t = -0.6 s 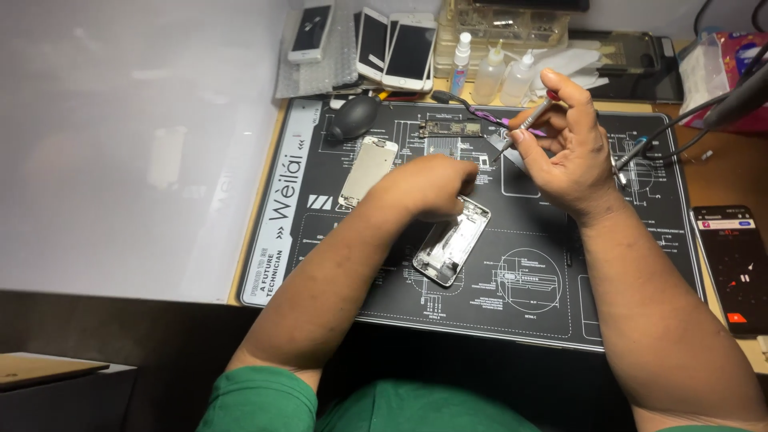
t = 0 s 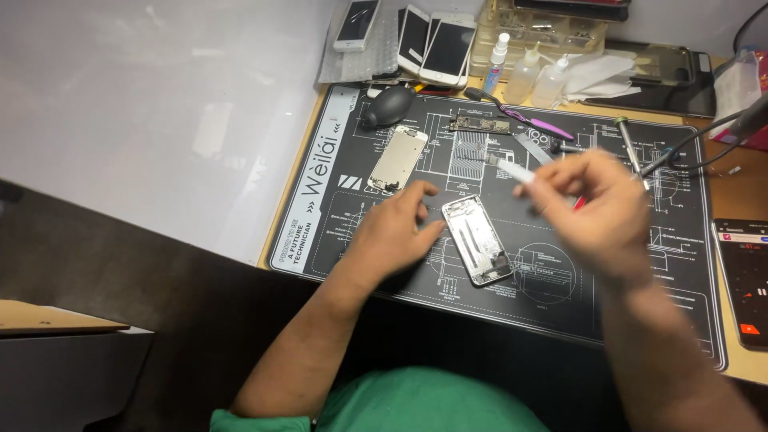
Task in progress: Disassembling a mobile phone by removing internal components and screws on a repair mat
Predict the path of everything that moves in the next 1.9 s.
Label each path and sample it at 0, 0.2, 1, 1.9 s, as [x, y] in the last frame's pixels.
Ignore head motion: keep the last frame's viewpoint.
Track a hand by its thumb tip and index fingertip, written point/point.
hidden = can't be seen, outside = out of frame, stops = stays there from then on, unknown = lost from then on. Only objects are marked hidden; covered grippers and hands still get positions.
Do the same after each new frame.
open silver phone chassis: [476, 240] [467, 236] [473, 228] [473, 225]
flat metal pry tool: [523, 175] [486, 250] [465, 229] [462, 229]
right hand: [516, 188]/[540, 198] [482, 251]/[494, 274] [469, 242]/[469, 227] [467, 242]/[467, 225]

